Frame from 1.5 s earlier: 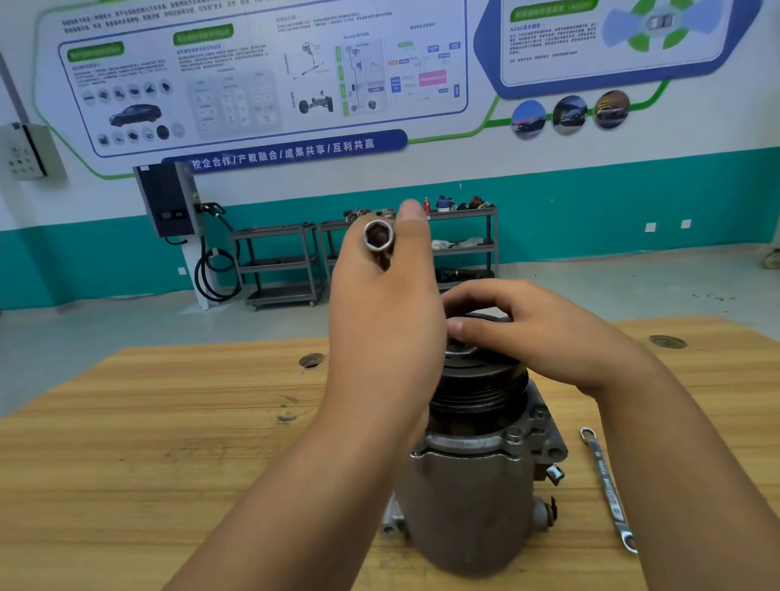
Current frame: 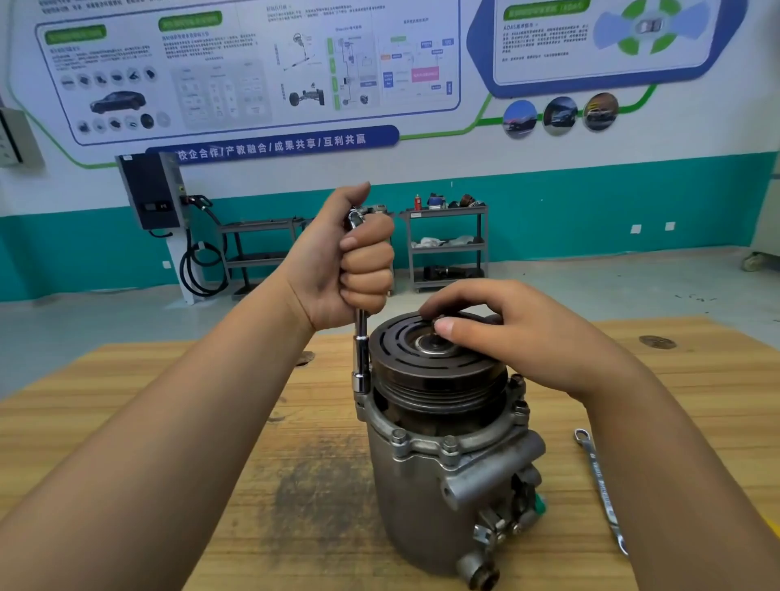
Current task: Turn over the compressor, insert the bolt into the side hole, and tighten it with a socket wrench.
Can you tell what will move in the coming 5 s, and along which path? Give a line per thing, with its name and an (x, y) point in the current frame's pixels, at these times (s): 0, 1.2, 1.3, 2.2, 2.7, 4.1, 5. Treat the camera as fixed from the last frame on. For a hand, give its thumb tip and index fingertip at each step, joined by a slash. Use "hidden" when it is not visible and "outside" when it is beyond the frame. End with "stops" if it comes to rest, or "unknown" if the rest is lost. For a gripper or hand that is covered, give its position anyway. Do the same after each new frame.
metal compressor with black pulley: (447, 445) (451, 446) (453, 448) (446, 446) (422, 438) (413, 436) (411, 430)
chrome L-shaped socket wrench: (361, 302) (379, 356) (391, 387) (396, 336) (338, 312) (332, 330) (337, 303)
left hand: (388, 203)/(356, 246) (316, 182)/(348, 250) (329, 181)/(359, 250) (442, 233)/(384, 274) (375, 197)/(361, 244) (296, 192)/(322, 220) (362, 198)/(354, 239)
right hand: (428, 320)/(412, 314) (427, 323)/(411, 317) (427, 322)/(410, 317) (429, 321)/(410, 314) (404, 320)/(387, 321) (414, 311)/(393, 310) (416, 307)/(393, 306)

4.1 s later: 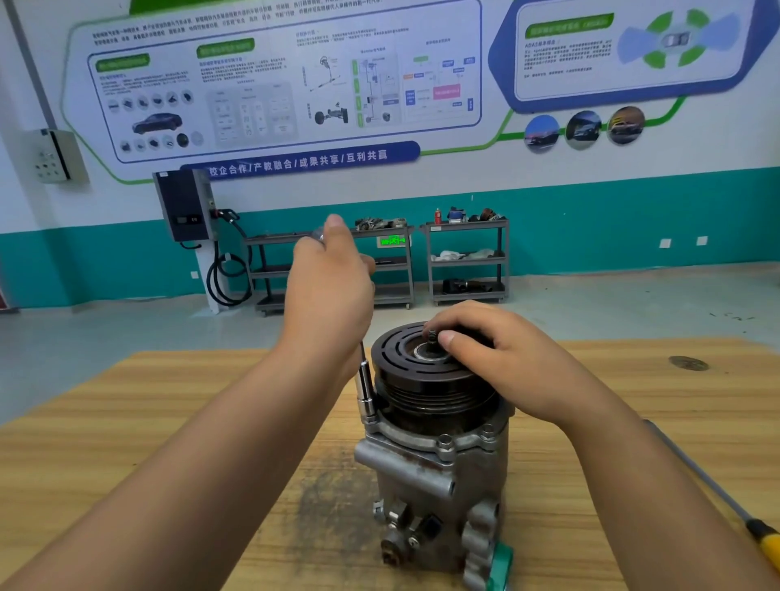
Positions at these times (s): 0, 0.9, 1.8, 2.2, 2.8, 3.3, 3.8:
chrome L-shaped socket wrench: (360, 345) (364, 319) (346, 297) (374, 322) (372, 341) (357, 262) (385, 386)
left hand: (329, 215)/(352, 241) (389, 219)/(381, 258) (351, 190)/(356, 219) (359, 215)/(384, 228) (353, 226)/(364, 244) (366, 228)/(355, 244) (363, 219)/(389, 253)

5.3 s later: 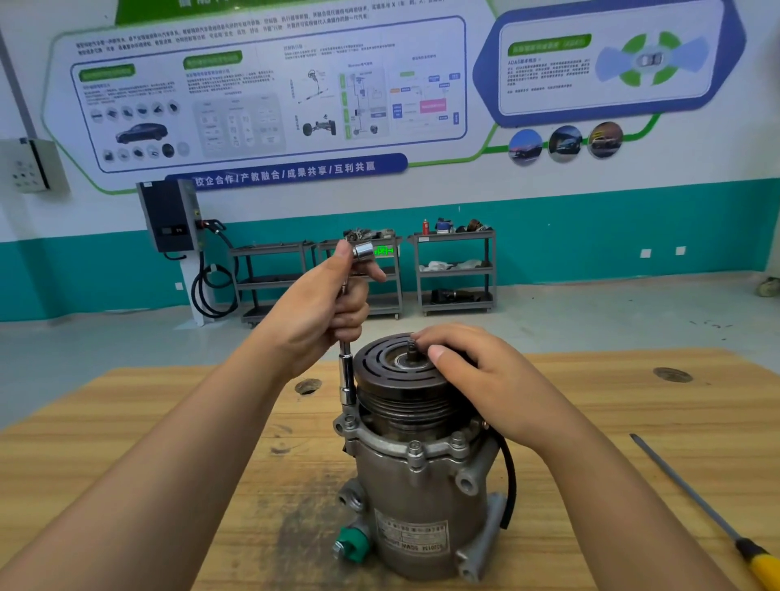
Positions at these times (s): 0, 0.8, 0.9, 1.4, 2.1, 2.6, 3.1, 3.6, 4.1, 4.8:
chrome L-shaped socket wrench: (345, 323) (340, 346) (342, 346) (343, 350) (350, 378) (350, 383) (338, 350) (335, 336) (330, 334) (342, 368)
left hand: (348, 239)/(384, 279) (326, 245)/(344, 258) (328, 246)/(346, 247) (334, 248)/(333, 231) (351, 252)/(348, 242) (361, 234)/(365, 240) (345, 245)/(370, 249) (344, 243)/(374, 253) (331, 237)/(360, 249) (304, 250)/(317, 256)

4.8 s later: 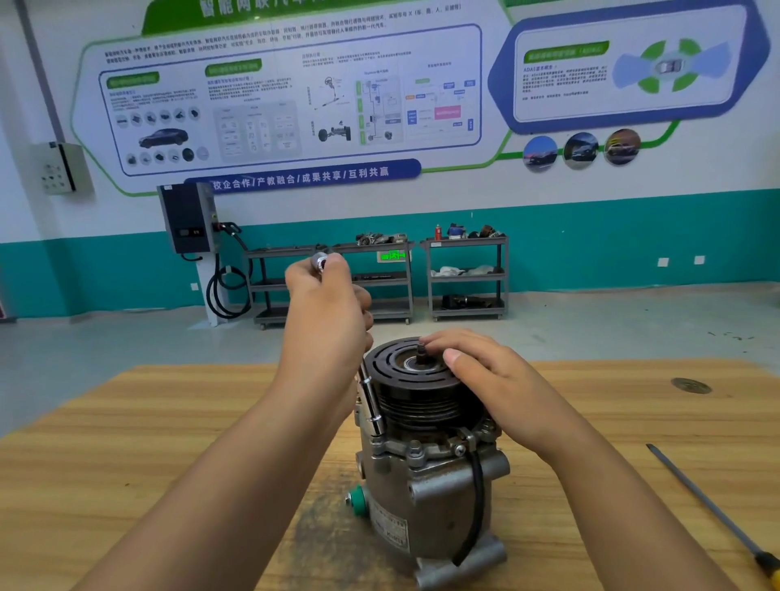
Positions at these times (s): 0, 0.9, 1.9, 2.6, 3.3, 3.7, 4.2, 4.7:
metal compressor with black pulley: (427, 457) (425, 459) (421, 454) (417, 457) (418, 455) (405, 471) stops
chrome L-shaped socket wrench: (363, 368) (367, 355) (370, 391) (375, 355) (337, 321) (359, 414) (528, 450) (564, 545)
left hand: (330, 253)/(342, 259) (371, 251)/(396, 270) (332, 250)/(358, 268) (390, 244)/(416, 275) (303, 199)/(358, 202) (344, 313)/(393, 311) (431, 413)/(438, 360) (387, 573)/(368, 505)
right hand: (442, 348)/(414, 346) (444, 349)/(415, 346) (440, 351)/(409, 340) (448, 360)/(416, 346) (452, 358)/(419, 346) (382, 482)/(380, 460) (514, 526)/(515, 535) (552, 544)/(565, 570)

